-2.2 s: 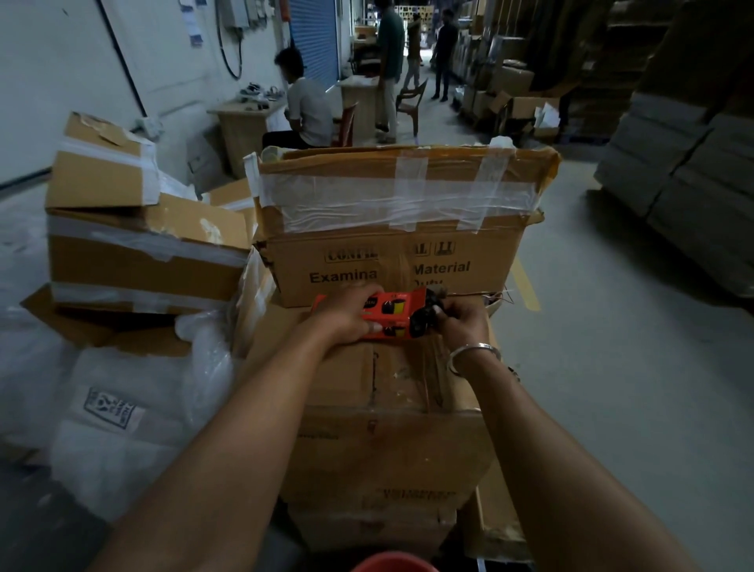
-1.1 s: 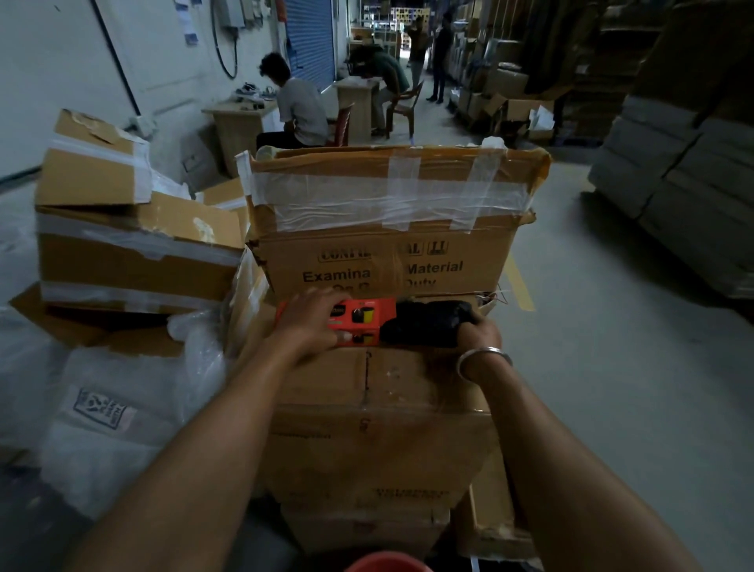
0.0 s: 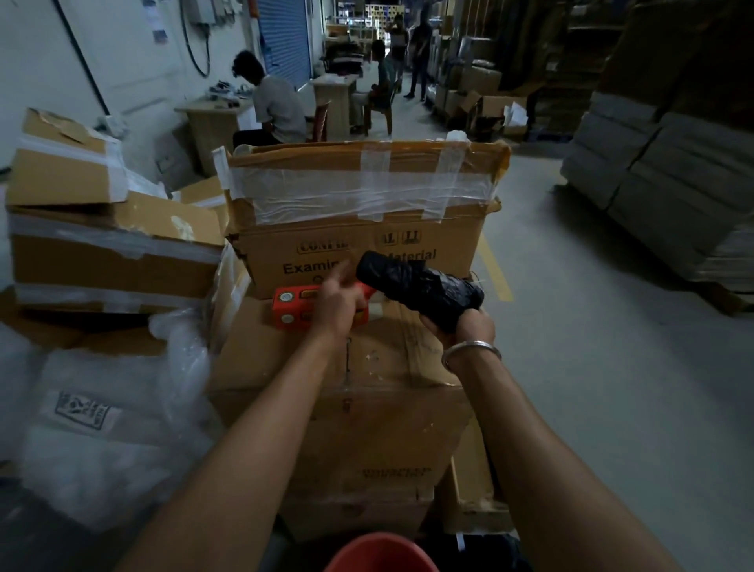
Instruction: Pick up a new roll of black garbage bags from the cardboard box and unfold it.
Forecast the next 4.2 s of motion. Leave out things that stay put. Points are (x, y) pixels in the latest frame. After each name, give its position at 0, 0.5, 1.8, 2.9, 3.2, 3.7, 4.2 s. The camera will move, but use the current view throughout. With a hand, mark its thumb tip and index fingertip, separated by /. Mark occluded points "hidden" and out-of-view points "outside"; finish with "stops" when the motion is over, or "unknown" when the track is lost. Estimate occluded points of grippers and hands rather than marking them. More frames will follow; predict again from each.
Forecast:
roll of black garbage bags: (418, 289) (362, 308) (342, 302) (352, 328) (325, 322) (357, 316) (330, 367)
black garbage bag: hidden hidden (367, 388) (413, 394) (415, 362) (399, 375) (422, 372)
left hand: (368, 295)/(354, 264) (340, 278)/(327, 284) (360, 275)/(359, 294) (348, 295)/(373, 319) (338, 293)/(355, 307) (376, 369)/(364, 307) (349, 354)/(369, 337)
right hand: (447, 317)/(453, 296) (414, 308)/(423, 277) (360, 342)/(377, 288) (405, 323)/(401, 290) (411, 332)/(398, 310) (389, 316)/(393, 309) (398, 343)/(394, 334)

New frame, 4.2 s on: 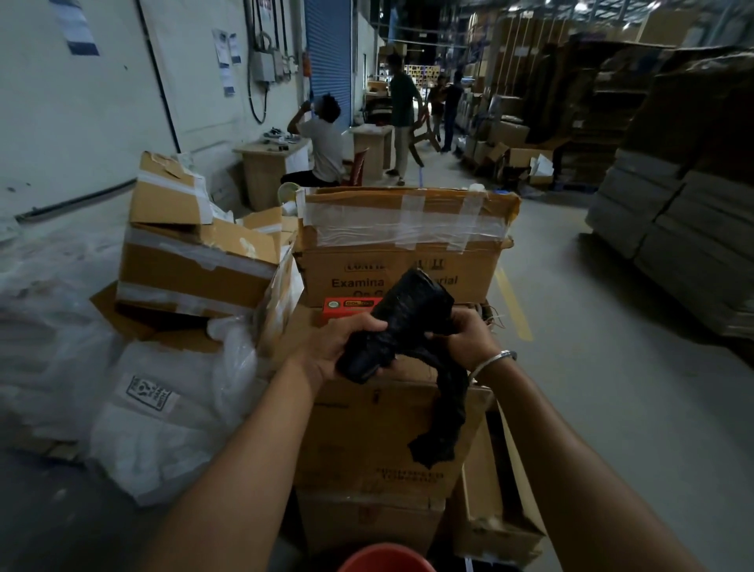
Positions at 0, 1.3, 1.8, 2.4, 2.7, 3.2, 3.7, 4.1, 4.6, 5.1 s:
roll of black garbage bags: (377, 342) (371, 360) (349, 358) (351, 347) (349, 345) (364, 340) (373, 332) (374, 328) (358, 341) (358, 341)
black garbage bag: (442, 354) (427, 398) (444, 398) (433, 391) (436, 388) (442, 374) (451, 364) (449, 360) (435, 358) (401, 388)
left hand: (393, 329)/(404, 326) (383, 329)/(390, 324) (374, 322)/(384, 319) (386, 322)/(387, 326) (379, 316)/(375, 326) (385, 333)/(374, 328) (381, 345)/(393, 320) (382, 334)/(389, 311) (408, 283)/(417, 295) (409, 298)/(405, 300)
right hand: (425, 335)/(422, 327) (410, 331)/(410, 329) (431, 344)/(424, 337) (414, 343)/(414, 339) (435, 331)/(438, 323) (447, 314)/(453, 308) (461, 308)/(466, 304) (459, 305)/(463, 304) (446, 302)/(442, 309) (435, 294)/(445, 304)

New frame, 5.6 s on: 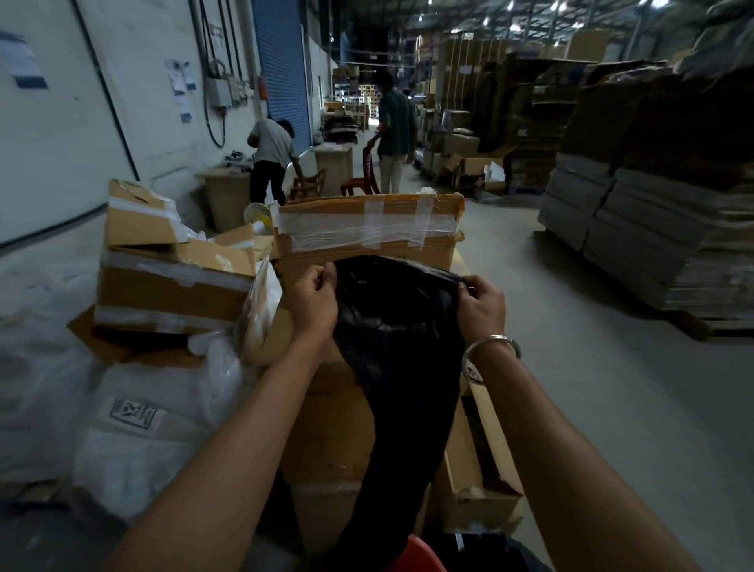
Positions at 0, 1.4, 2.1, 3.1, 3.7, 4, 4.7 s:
black garbage bag: (401, 372) (448, 446) (389, 456) (414, 471) (399, 526) (406, 527) (417, 502)
left hand: (333, 261)/(336, 287) (397, 323)/(405, 337) (312, 324)/(327, 326) (411, 344)/(391, 346) (371, 477)/(374, 473) (354, 417)/(368, 417) (333, 440)/(355, 428)
right hand: (461, 284)/(452, 283) (426, 352)/(443, 333) (406, 383)/(399, 396) (442, 349)/(438, 355) (429, 531)/(421, 470) (443, 445)/(446, 451) (492, 409)/(479, 409)

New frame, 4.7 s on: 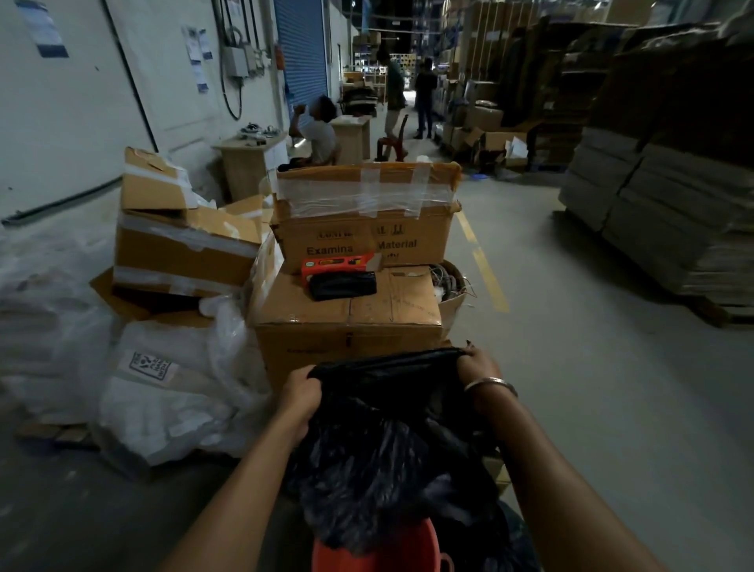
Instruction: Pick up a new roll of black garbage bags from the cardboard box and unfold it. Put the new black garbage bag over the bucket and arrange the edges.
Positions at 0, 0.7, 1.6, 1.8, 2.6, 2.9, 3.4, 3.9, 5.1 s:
black garbage bag: (389, 442) (369, 438) (383, 504) (385, 511) (392, 551) outside (379, 554) (374, 552) (378, 542)
left hand: (317, 386)/(337, 377) (310, 395)/(317, 406) (329, 434)/(333, 448) (328, 447)/(333, 458) (339, 500)/(332, 498) (347, 528)/(341, 525) (329, 506)/(329, 502) (326, 498)/(326, 498) (332, 500)/(327, 510)
right hand: (464, 366)/(455, 366) (442, 380)/(442, 390) (429, 426)/(430, 428) (427, 436)/(428, 439) (417, 490)/(423, 497) (421, 509)/(421, 521) (417, 502)/(420, 498) (399, 502)/(406, 494) (416, 490)/(426, 500)

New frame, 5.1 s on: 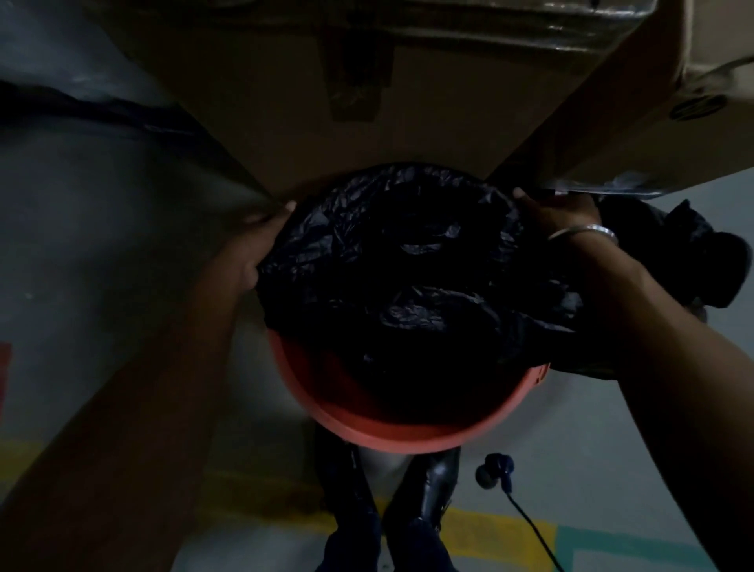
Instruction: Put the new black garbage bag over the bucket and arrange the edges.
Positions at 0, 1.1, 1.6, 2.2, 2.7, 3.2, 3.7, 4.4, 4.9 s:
black garbage bag: (406, 281) (402, 292) (402, 301) (403, 301) (405, 316) (406, 305) (405, 298) (404, 303) (404, 310)
left hand: (301, 200)/(296, 217) (250, 305)/(266, 306) (267, 343)/(278, 339) (279, 406)/(291, 396) (300, 435)/(315, 413) (323, 421)/(329, 410) (290, 397)/(307, 391) (250, 344)/(279, 340) (262, 329)/(276, 323)
right hand: (513, 189)/(525, 209) (566, 315)/(553, 322) (547, 327)/(555, 354) (533, 400)/(525, 391) (515, 415)/(510, 409) (498, 409)/(484, 402) (522, 391)/(510, 393) (562, 337)/(556, 339) (537, 326)/(555, 319)

